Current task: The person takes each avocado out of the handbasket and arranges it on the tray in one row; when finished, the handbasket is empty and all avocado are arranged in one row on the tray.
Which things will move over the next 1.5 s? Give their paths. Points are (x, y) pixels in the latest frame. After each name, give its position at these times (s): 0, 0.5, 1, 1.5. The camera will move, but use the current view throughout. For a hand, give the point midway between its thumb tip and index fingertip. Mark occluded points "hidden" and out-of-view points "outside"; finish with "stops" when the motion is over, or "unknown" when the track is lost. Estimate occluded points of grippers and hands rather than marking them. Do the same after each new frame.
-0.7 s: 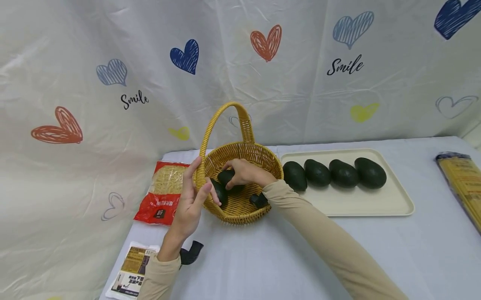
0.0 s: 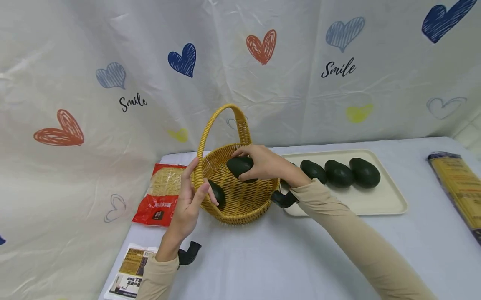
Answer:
dark green avocado: (242, 168) (309, 152) (381, 153) (396, 167)
right hand: (242, 168) (310, 151) (384, 148) (400, 159)

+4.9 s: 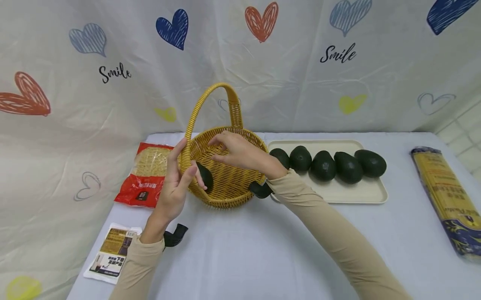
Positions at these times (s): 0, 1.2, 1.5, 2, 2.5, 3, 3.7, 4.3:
dark green avocado: (204, 178) (206, 176) (206, 176) (207, 172) (241, 150) (285, 164) (298, 186) (296, 187)
right hand: (217, 152) (200, 171) (200, 172) (202, 168) (240, 149) (284, 164) (299, 190) (299, 191)

